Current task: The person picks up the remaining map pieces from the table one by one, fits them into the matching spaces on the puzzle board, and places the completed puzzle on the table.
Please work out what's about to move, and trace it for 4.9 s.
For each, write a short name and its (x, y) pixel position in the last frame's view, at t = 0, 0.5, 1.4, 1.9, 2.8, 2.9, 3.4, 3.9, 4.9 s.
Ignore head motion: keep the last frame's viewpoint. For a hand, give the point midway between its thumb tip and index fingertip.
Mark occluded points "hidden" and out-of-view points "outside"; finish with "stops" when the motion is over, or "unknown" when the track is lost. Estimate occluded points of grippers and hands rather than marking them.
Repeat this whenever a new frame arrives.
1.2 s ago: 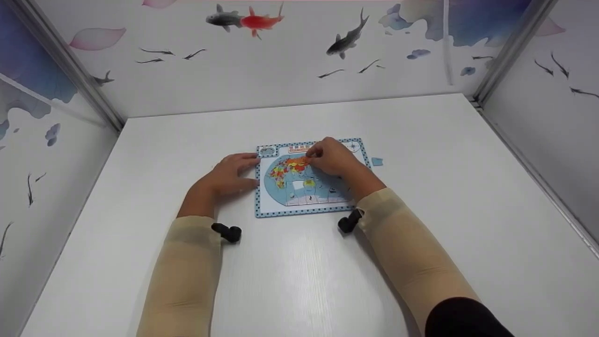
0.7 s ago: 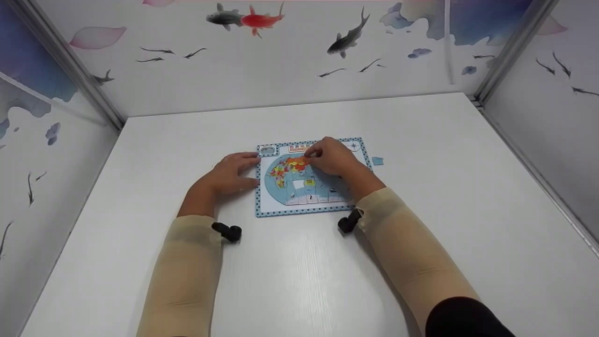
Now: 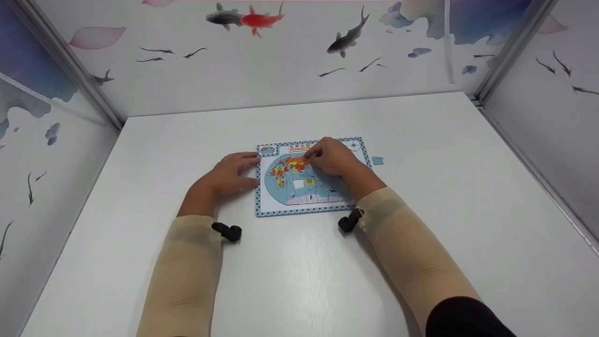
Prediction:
small light blue puzzle piece: (378, 160) (378, 160) (378, 160) (378, 160) (377, 161) (376, 160) (355, 154) (316, 160) (299, 180)
right hand: (311, 161) (313, 160) (367, 147) (379, 154) (381, 163) (380, 162) (359, 156) (320, 164) (303, 183)

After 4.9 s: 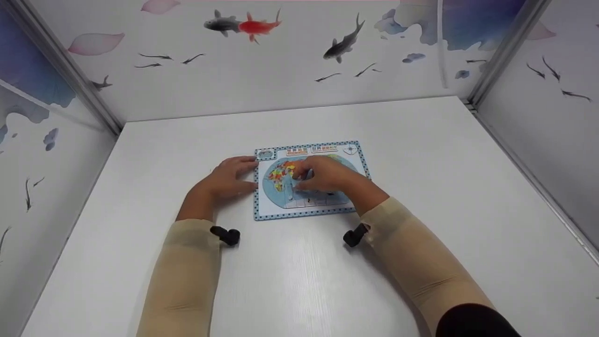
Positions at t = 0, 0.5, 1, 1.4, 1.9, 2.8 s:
right hand: (301, 186) (301, 189) (300, 190) (301, 189) (301, 189) (317, 162)

